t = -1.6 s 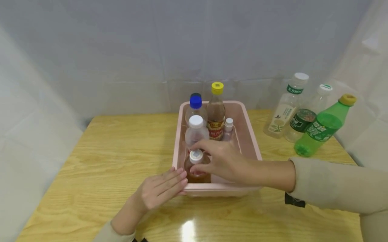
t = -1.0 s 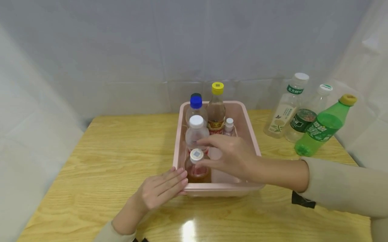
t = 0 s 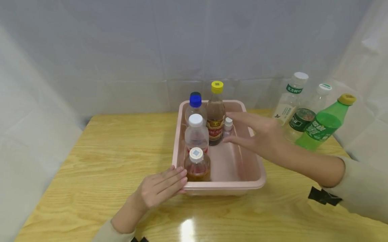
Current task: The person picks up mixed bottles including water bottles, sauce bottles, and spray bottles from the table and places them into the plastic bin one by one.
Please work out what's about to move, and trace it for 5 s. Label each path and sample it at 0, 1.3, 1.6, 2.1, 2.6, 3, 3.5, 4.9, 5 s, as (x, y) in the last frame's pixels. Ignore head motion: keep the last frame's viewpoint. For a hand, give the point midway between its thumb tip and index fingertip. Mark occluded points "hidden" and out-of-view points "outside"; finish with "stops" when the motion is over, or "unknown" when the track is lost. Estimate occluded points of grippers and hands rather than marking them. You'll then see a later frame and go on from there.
right hand: (221, 128) (263, 101) (274, 96) (300, 87) (323, 84) (334, 86) (334, 93) stops

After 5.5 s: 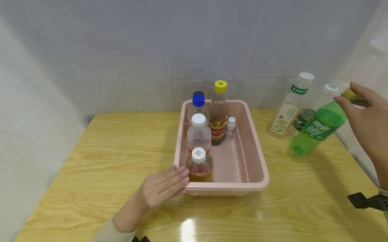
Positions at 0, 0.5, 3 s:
green Sprite bottle with yellow cap: (321, 125) (315, 119) (270, 95)
right hand: (336, 90) (328, 84) (292, 55)

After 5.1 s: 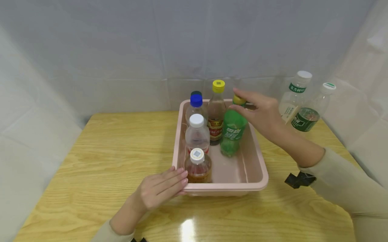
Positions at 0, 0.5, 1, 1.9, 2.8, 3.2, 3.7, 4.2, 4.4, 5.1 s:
right hand: (226, 101) (225, 104) (225, 102) (243, 96) (277, 89) (294, 82) (314, 75) (323, 79) (320, 83) (313, 86)

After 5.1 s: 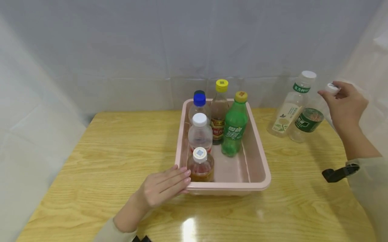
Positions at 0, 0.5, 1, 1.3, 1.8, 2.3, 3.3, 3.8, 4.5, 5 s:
clear water bottle with dark green label: (313, 115) (315, 120) (315, 124) (315, 124) (312, 123) (311, 120) (308, 115) (282, 124) (250, 134) (235, 145)
right hand: (318, 87) (322, 89) (320, 93) (318, 94) (319, 94) (322, 90) (335, 85) unknown

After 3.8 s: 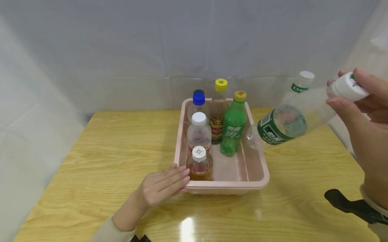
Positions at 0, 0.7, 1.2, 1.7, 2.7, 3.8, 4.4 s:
clear water bottle with dark green label: (283, 122) (249, 132) (233, 145) (224, 146) stops

